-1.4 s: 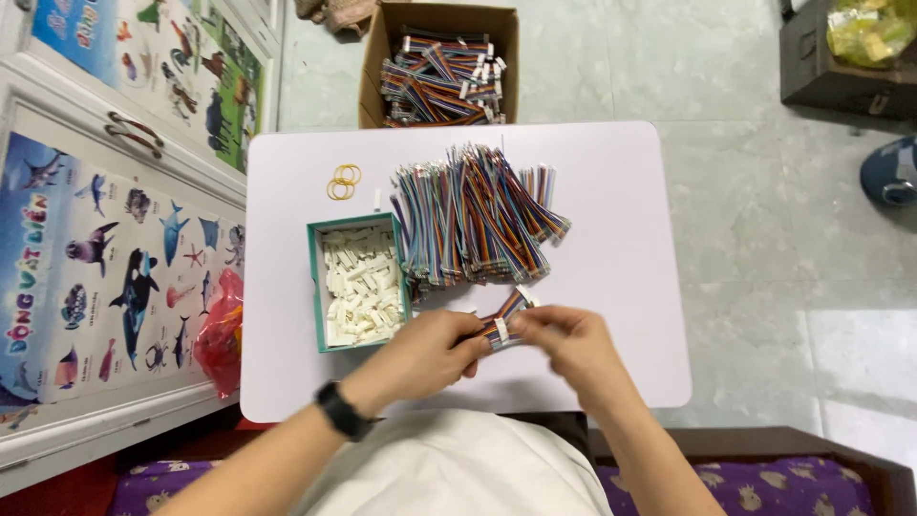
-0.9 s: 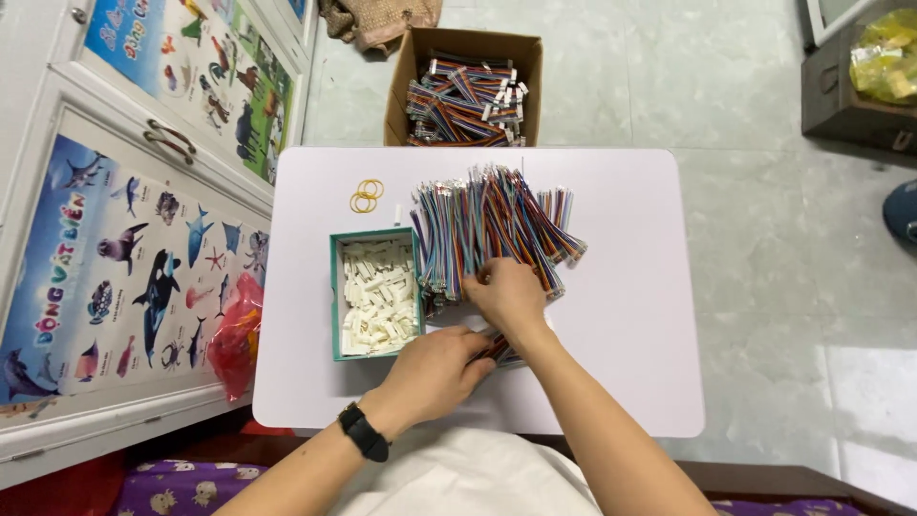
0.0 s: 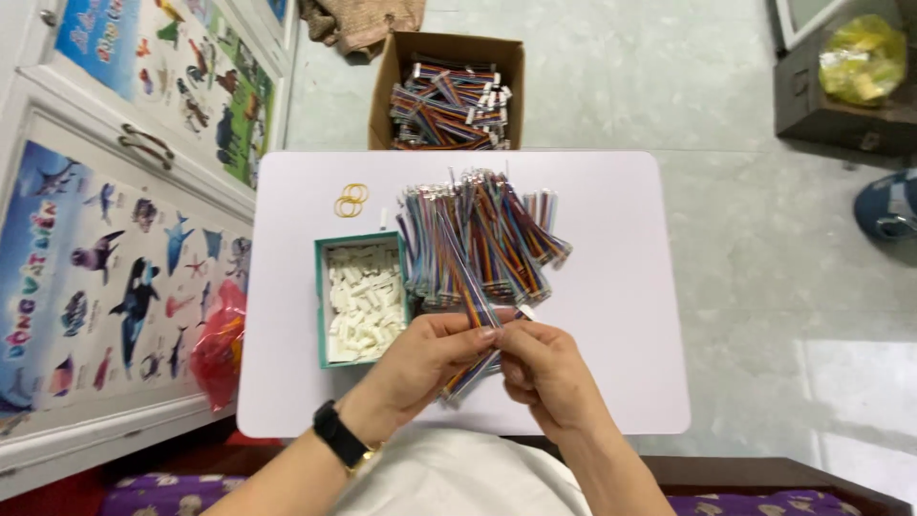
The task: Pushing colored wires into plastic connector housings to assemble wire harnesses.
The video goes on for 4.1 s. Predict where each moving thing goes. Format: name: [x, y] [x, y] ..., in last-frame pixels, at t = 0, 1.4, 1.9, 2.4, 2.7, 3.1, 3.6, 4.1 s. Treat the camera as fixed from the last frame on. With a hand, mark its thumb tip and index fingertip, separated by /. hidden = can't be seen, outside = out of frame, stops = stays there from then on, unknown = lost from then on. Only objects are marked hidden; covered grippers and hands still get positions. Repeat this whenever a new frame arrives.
multicolored wire harness: [466, 287] [472, 315] [463, 336] [464, 411] [464, 409] [463, 406] [460, 405] [454, 405]
left hand: [487, 338]/[508, 328] [472, 314]/[501, 293] [438, 257]/[466, 248] [512, 367]/[521, 370] [515, 368]/[520, 371] [507, 367]/[518, 365] [507, 361]/[517, 365] [503, 363]/[510, 363]
right hand: [503, 334]/[503, 351] [510, 379]/[500, 391] [489, 426]/[478, 429] [533, 326]/[502, 333] [528, 325]/[504, 335] [531, 327]/[504, 335] [525, 329]/[500, 333] [542, 325]/[494, 335]

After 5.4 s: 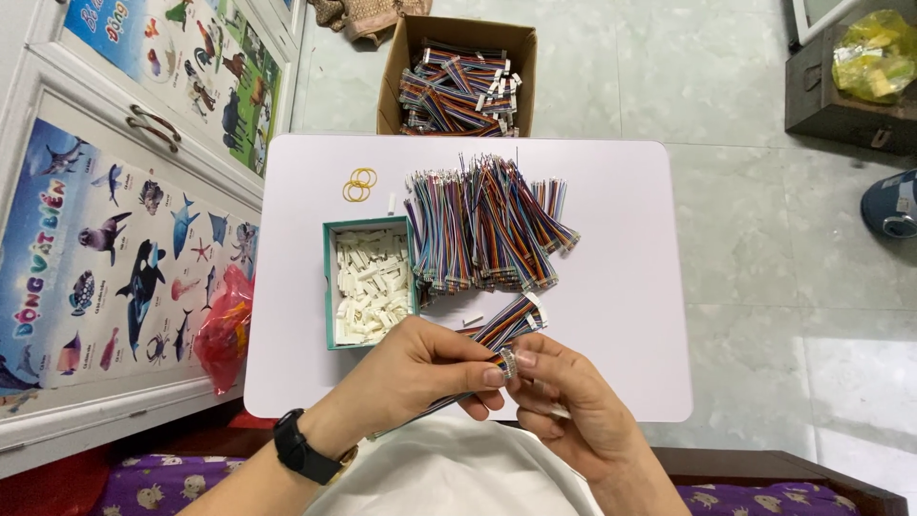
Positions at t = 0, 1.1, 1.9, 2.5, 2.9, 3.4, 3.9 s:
multicolored wire harness: [441, 400] [417, 387] [420, 375] [432, 381] [437, 379] [454, 370] [454, 365]
left hand: [494, 377]/[507, 375] [488, 382]/[488, 393] [493, 372]/[485, 387] [483, 362]/[489, 382] [488, 337]/[491, 355] [496, 334]/[489, 353] [501, 339]/[488, 354]
right hand: [527, 355]/[518, 354] [521, 370]/[508, 361] [508, 366]/[506, 358] [513, 366]/[508, 354] [523, 359]/[515, 349] stops

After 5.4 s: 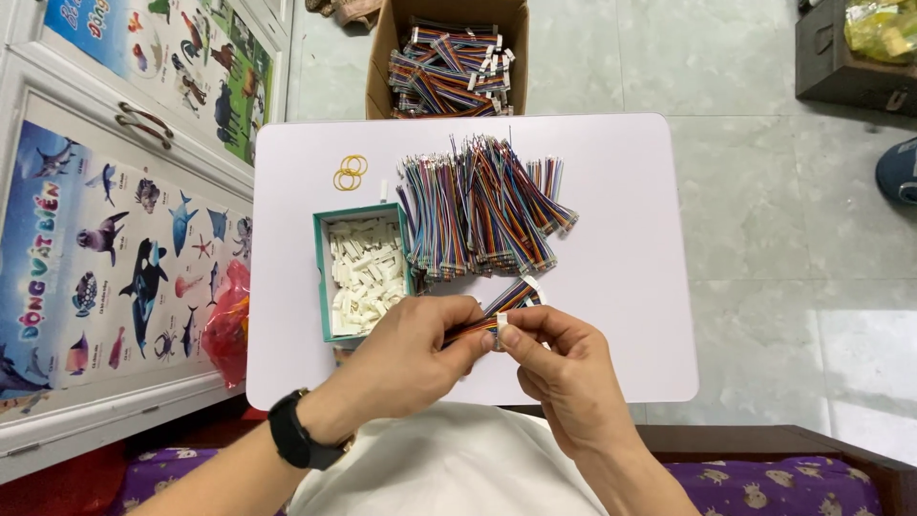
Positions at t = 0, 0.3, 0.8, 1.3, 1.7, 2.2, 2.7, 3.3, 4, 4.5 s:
multicolored wire harness: [447, 340] [485, 337] [460, 328] stops
multicolored wire harness: hidden hidden hidden [457, 221] [478, 241] [481, 248] [470, 288] [461, 286] [474, 381] [459, 392]
white plastic connector housing: [502, 328] [538, 325] hidden hidden hidden hidden hidden hidden hidden hidden
left hand: [486, 342]/[474, 360] [488, 336]/[488, 321] [453, 275]/[437, 266] [463, 244]/[452, 262] [484, 293]/[491, 285] [484, 287]/[507, 269] [469, 273]/[489, 284] [445, 238]/[465, 250] [514, 340]/[514, 342] [503, 336]/[507, 344]
right hand: [506, 337]/[504, 330] [541, 322]/[537, 319] [519, 288]/[516, 286] [466, 240]/[465, 280] [484, 300]/[471, 295] [494, 328]/[485, 330] [495, 365]/[482, 364] [494, 374]/[483, 375] [537, 298]/[506, 295] [519, 299]/[488, 299]

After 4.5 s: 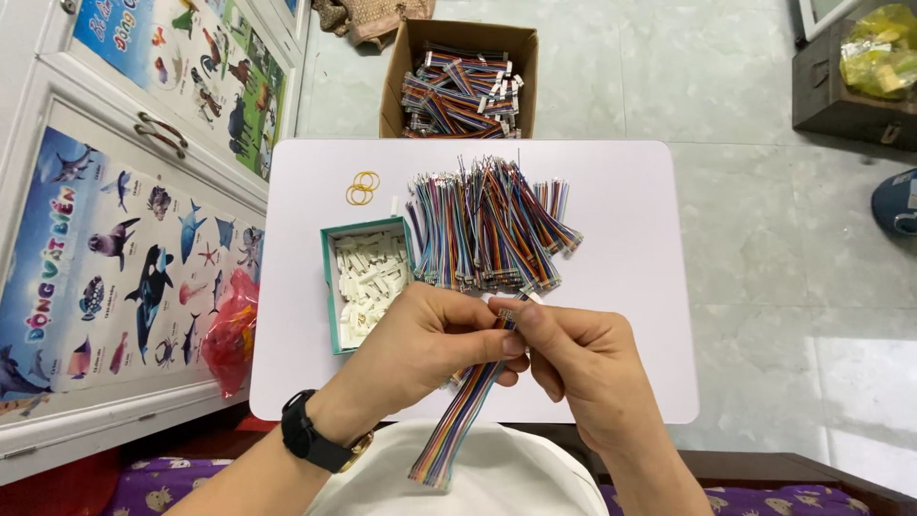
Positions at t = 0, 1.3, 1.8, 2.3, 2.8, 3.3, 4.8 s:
multicolored wire harness: [470, 398] [461, 379] [445, 390] [442, 404] [436, 404] [428, 402] [429, 388]
white plastic connector housing: hidden hidden [524, 336] [520, 374] [513, 383] [520, 386] [516, 369]
left hand: [514, 344]/[518, 352] [510, 332]/[525, 338] [501, 359]/[514, 365] [500, 381]/[510, 392] [504, 406]/[508, 418] [496, 402]/[495, 417] [498, 383]/[490, 397]
right hand: [531, 310]/[499, 309] [557, 294]/[510, 299] [536, 347]/[520, 316] [518, 376]/[504, 347] [525, 392]/[507, 373] [533, 391]/[511, 372] [525, 380]/[514, 364]

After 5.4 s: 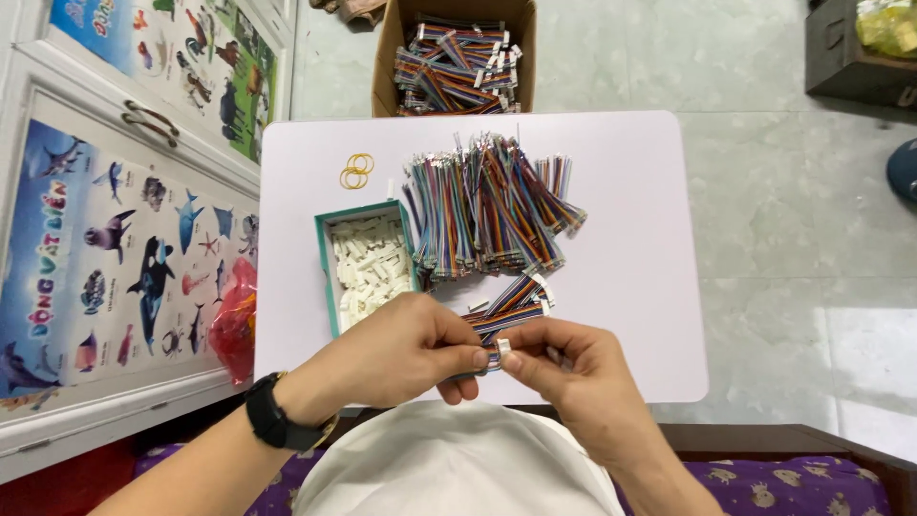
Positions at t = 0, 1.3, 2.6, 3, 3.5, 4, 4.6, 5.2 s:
multicolored wire harness: [423, 370] [486, 330] hidden [484, 325] stops
multicolored wire harness: hidden hidden [540, 243] [487, 304] [486, 371] [483, 373] [473, 361] [442, 395]
white plastic connector housing: [504, 353] [538, 330] hidden hidden hidden hidden hidden hidden
left hand: [482, 363]/[476, 389] [471, 288]/[465, 287] [540, 306]/[555, 302] [469, 221]/[490, 225] [538, 331]/[541, 339] [534, 327]/[537, 335] [515, 315]/[532, 316] [496, 372]/[507, 382]
right hand: [509, 369]/[500, 350] [540, 332]/[533, 325] [531, 331]/[525, 340] [502, 385]/[498, 389] [568, 295]/[552, 331] [564, 295]/[535, 293] [542, 293]/[519, 300] [521, 362]/[503, 349]

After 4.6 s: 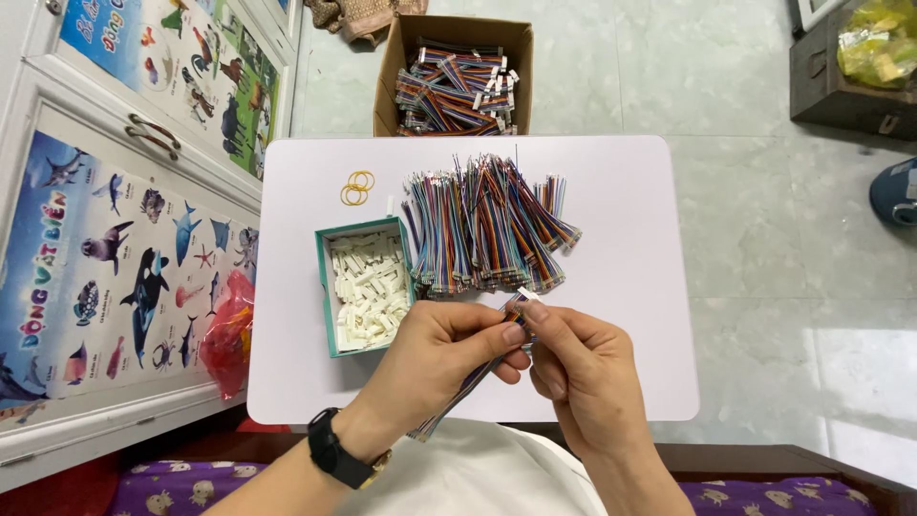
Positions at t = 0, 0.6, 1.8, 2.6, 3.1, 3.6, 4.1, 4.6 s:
multicolored wire harness: [470, 380] [438, 413] [426, 401] [426, 389] [424, 380] [415, 370] [445, 357] [500, 337]
white plastic connector housing: hidden [510, 380] [518, 382] [512, 374] [508, 365] [506, 361] [505, 351] [542, 324]
left hand: [512, 335]/[528, 336] [493, 391]/[504, 401] [489, 400]/[488, 414] [490, 384]/[485, 399] [499, 381]/[495, 396] [490, 370]/[475, 403] [490, 365]/[484, 386] [504, 343]/[509, 350]
right hand: [538, 313]/[515, 319] [517, 380]/[499, 367] [529, 385]/[504, 371] [521, 385]/[511, 370] [512, 376]/[505, 365] [510, 378]/[502, 361] [510, 358]/[506, 349] [562, 295]/[562, 302]

